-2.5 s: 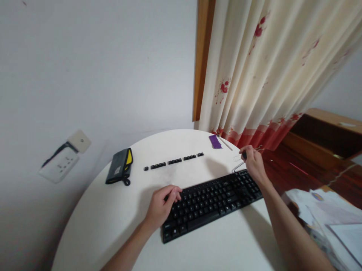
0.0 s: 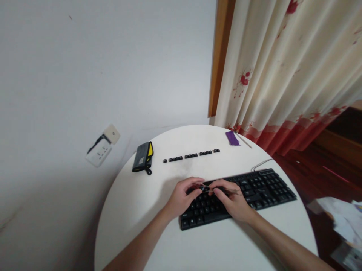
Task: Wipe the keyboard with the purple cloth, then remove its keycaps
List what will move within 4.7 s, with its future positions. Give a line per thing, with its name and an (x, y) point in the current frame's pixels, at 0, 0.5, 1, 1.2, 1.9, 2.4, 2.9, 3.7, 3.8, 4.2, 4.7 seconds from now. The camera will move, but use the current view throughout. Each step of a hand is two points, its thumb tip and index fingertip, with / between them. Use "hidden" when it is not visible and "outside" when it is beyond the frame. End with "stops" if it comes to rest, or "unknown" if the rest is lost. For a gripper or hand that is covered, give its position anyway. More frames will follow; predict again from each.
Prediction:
wire keycap puller: (218, 190) (219, 192) (220, 189) (220, 186) (217, 187) (222, 168) (225, 147) (224, 148) (224, 148) (224, 147) (236, 141)
black keycap: (204, 187) (203, 189) (205, 187) (205, 187) (204, 187) (213, 168) (222, 150) stops
left hand: (202, 190)/(204, 182) (204, 193)/(205, 185) (202, 189)/(205, 186) (201, 187)/(205, 186) (203, 189)/(203, 185) (194, 181)/(198, 181) (191, 179)/(196, 184) (192, 180)/(197, 185) (192, 179)/(197, 185) (192, 180)/(197, 185) (180, 169)/(184, 173)
right hand: (214, 189)/(209, 190) (211, 193)/(206, 192) (213, 188)/(208, 187) (214, 185)/(210, 186) (217, 186)/(210, 188) (215, 169)/(213, 167) (224, 153)/(224, 149) (223, 152)/(223, 150) (223, 152)/(223, 150) (223, 152)/(223, 150) (235, 137)/(227, 141)

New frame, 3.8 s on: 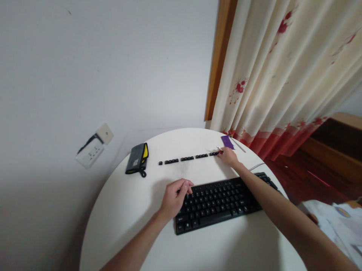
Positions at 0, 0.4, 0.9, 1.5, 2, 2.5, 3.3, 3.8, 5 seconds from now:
wire keycap puller: (220, 151) (220, 151) (232, 145) (194, 190) (182, 188) (176, 196) (192, 188) stops
left hand: (189, 182)/(193, 188) (189, 182)/(193, 188) (177, 171)/(181, 176) (179, 176)/(181, 184) (177, 178)/(178, 187) (175, 177)/(178, 182) (178, 178)/(179, 186) (185, 180)/(186, 184) (184, 189)/(184, 182)
right hand: (218, 155)/(219, 153) (218, 155)/(219, 154) (231, 141)/(223, 145) (189, 187)/(189, 193) (176, 190)/(178, 197) (174, 195)/(173, 200) (184, 183)/(186, 191) (192, 176)/(190, 184) (188, 180)/(187, 187)

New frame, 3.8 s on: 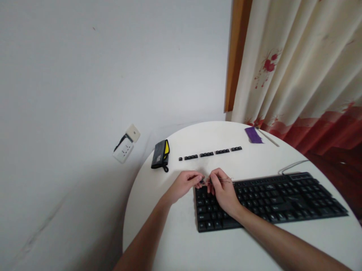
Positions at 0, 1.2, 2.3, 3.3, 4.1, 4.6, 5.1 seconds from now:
black keycap: (203, 181) (203, 181) (180, 165) stops
left hand: (204, 177)/(205, 180) (204, 186)/(203, 179) (183, 166)/(182, 164) stops

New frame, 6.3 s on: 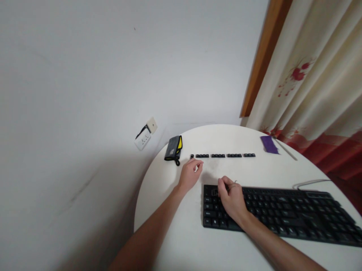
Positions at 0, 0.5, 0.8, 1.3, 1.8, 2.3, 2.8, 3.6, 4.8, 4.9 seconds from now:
wire keycap puller: (225, 187) (217, 189) (220, 187) (229, 183) (230, 182) (231, 183) (235, 182) (208, 163) (197, 157) (197, 157)
black keycap: hidden hidden hidden hidden (216, 179) (216, 178) (212, 173) (203, 166) (195, 160) (195, 160)
left hand: (201, 165)/(204, 165) (210, 173)/(213, 174) (209, 172)/(212, 173) (212, 174)/(215, 175) (217, 180)/(218, 175) (219, 182)/(218, 177) (214, 175)/(216, 172) (187, 156)/(190, 155) (190, 163)/(191, 160) (190, 163)/(191, 160)
right hand: (219, 179)/(221, 191) (207, 185)/(209, 194) (211, 183)/(214, 194) (221, 174)/(220, 187) (226, 173)/(222, 183) (226, 172)/(222, 183) (230, 172)/(226, 183) (205, 169)/(205, 167) (197, 162)/(198, 161) (197, 161)/(198, 161)

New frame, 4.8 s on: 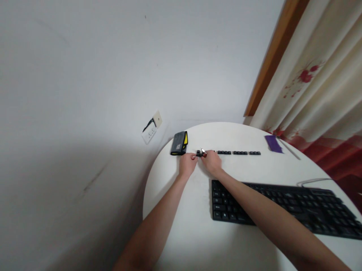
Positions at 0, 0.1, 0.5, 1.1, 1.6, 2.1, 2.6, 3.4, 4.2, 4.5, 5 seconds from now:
wire keycap puller: (204, 153) (204, 153) (204, 153) (211, 153) (244, 158) (271, 172) (278, 175) (253, 175) (239, 185) (235, 182) (241, 181)
left hand: (196, 158)/(197, 155) (197, 158)/(197, 155) (197, 157)/(197, 156) (197, 157)/(198, 157) (197, 156)/(197, 156) (199, 156)/(196, 155) (199, 156)/(196, 154) (198, 157)/(196, 155) (221, 170)/(224, 172) (222, 177)/(226, 181) (224, 177)/(226, 183)
right hand: (204, 157)/(204, 157) (203, 157)/(204, 157) (204, 157)/(204, 157) (209, 159)/(210, 159) (235, 158)/(232, 162) (257, 168)/(254, 173) (262, 171)/(260, 176) (246, 170)/(242, 177) (234, 178)/(235, 189) (227, 178)/(227, 187) (231, 175)/(232, 186)

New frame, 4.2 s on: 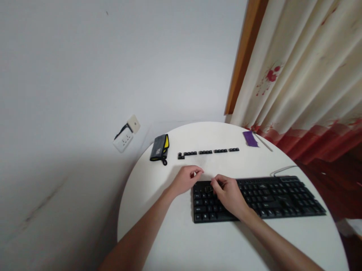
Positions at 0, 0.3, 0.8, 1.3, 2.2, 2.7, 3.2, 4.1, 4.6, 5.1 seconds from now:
wire keycap puller: (217, 185) (213, 183) (220, 181) (227, 182) (224, 184) (229, 181) (214, 181) (205, 159) (191, 156) (194, 156)
black keycap: hidden hidden hidden (211, 181) (211, 182) (206, 176) (209, 179) (198, 160) (190, 159) (190, 158)
left hand: (201, 172)/(204, 174) (203, 179)/(207, 182) (204, 179)/(206, 185) (208, 180)/(212, 177) (212, 187)/(210, 182) (208, 177)/(209, 175) (209, 179)/(206, 173) (180, 154)/(182, 155) (174, 155)/(177, 155) (174, 155)/(177, 155)
right hand: (212, 179)/(213, 190) (206, 180)/(206, 189) (210, 176)/(211, 187) (218, 174)/(217, 184) (215, 177)/(214, 188) (225, 172)/(220, 182) (209, 183)/(206, 178) (199, 162)/(199, 161) (190, 164)/(192, 161) (192, 161)/(194, 161)

